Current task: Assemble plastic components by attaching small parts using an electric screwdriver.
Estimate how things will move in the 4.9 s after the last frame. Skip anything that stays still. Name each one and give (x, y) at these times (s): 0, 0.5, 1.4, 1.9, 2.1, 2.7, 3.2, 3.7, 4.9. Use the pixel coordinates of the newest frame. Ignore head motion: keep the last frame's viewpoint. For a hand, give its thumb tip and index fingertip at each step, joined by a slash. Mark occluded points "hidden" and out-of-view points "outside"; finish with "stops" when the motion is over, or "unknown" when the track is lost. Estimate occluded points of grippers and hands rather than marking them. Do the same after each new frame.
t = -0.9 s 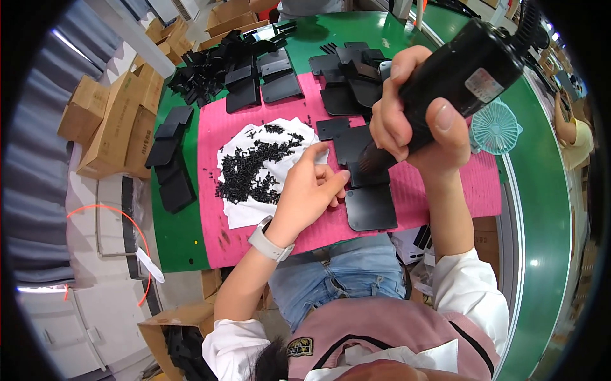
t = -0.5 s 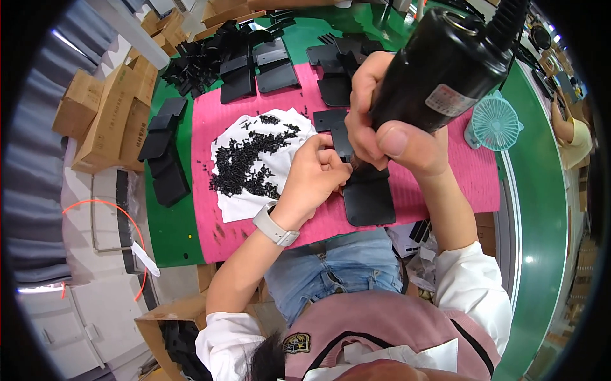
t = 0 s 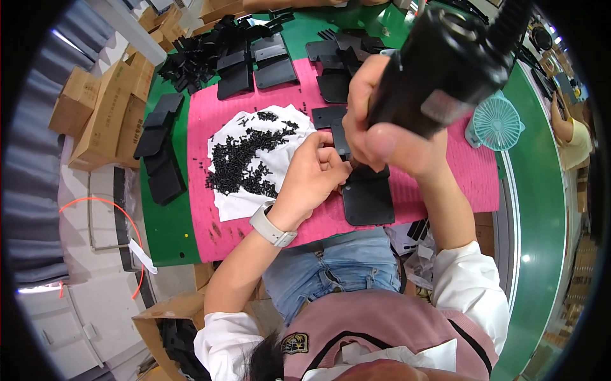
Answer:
black electric screwdriver: (430, 81) (457, 101) (479, 95) (469, 93) (467, 90) (512, 166) (464, 129) (468, 125) (485, 134)
black plastic plate assembly: (364, 179) (364, 169) (365, 168) (364, 169) (365, 168) (318, 184) (181, 342) hidden hidden
left hand: (350, 167)/(342, 144) (335, 157)/(337, 144) (367, 188)/(352, 150) (362, 182)/(353, 153) (362, 182)/(354, 153) (323, 202)/(303, 176) (161, 353)/(163, 360) (242, 79)/(240, 62) (310, 114)/(305, 105)
right hand: (437, 125)/(391, 78) (524, 93)/(474, 50) (502, 101)/(442, 69) (447, 110)/(419, 92) (446, 112)/(419, 95) (559, 186)/(528, 128) (465, 136)/(440, 103) (486, 121)/(457, 101) (513, 138)/(486, 109)

